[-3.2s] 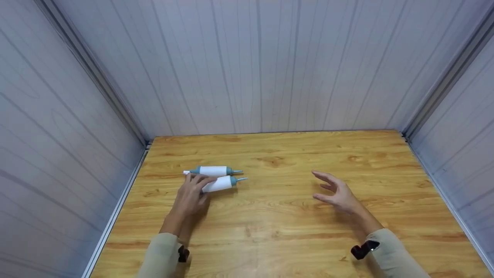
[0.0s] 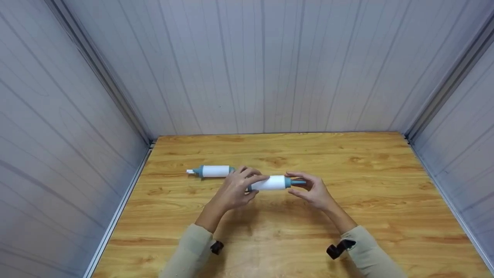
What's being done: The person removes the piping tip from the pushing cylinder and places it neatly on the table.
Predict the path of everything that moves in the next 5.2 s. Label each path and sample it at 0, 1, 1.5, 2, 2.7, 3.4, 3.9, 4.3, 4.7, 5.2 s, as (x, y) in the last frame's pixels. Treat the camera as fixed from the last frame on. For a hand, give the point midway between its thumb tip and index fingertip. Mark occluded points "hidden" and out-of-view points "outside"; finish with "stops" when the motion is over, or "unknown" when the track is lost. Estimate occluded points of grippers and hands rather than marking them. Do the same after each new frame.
white piping cylinder with plunger: (269, 183) (273, 185) (275, 188) (276, 189) stops
teal piping tip with screw cap: (292, 182) (297, 185) (300, 186) (301, 188) stops
left hand: (262, 183) (266, 186) (269, 188) (269, 191) stops
right hand: (285, 181) (289, 184) (292, 186) (294, 187) stops

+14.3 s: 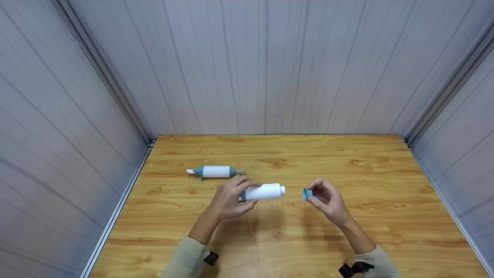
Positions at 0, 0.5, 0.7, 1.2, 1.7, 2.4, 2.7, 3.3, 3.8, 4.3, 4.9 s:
white piping cylinder with plunger: (262, 192) (258, 188) (253, 187) (247, 187) (241, 190) (240, 192) (240, 193) (233, 190) stops
teal piping tip with screw cap: (309, 195) (309, 195) (309, 195) (309, 196) (307, 196) (308, 197) (307, 197) (309, 195) (308, 191) (309, 188) (302, 181)
left hand: (256, 191) (251, 186) (248, 184) (241, 186) (236, 188) (233, 191) (233, 191) (234, 190) (239, 182) (246, 177) (263, 171)
right hand: (306, 192) (306, 192) (306, 192) (306, 193) (304, 193) (305, 194) (305, 194) (306, 192) (306, 189) (305, 186) (298, 180)

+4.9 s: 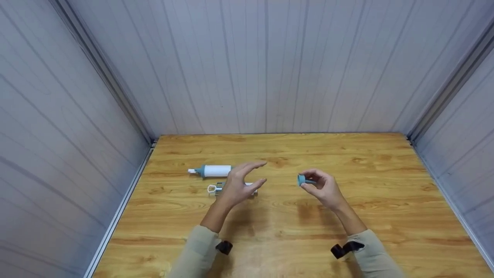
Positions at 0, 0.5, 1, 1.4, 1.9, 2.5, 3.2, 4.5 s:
teal piping tip with screw cap: (303, 180) (297, 177) (295, 175) (291, 176) (288, 177) (286, 175) (283, 175) (282, 178)
left hand: (263, 170) (271, 170) (280, 172) (283, 172) (281, 174) (279, 172) (276, 172) (276, 175)
right hand: (299, 179) (293, 176) (291, 174) (287, 175) (283, 176) (285, 173) (289, 177) (286, 179)

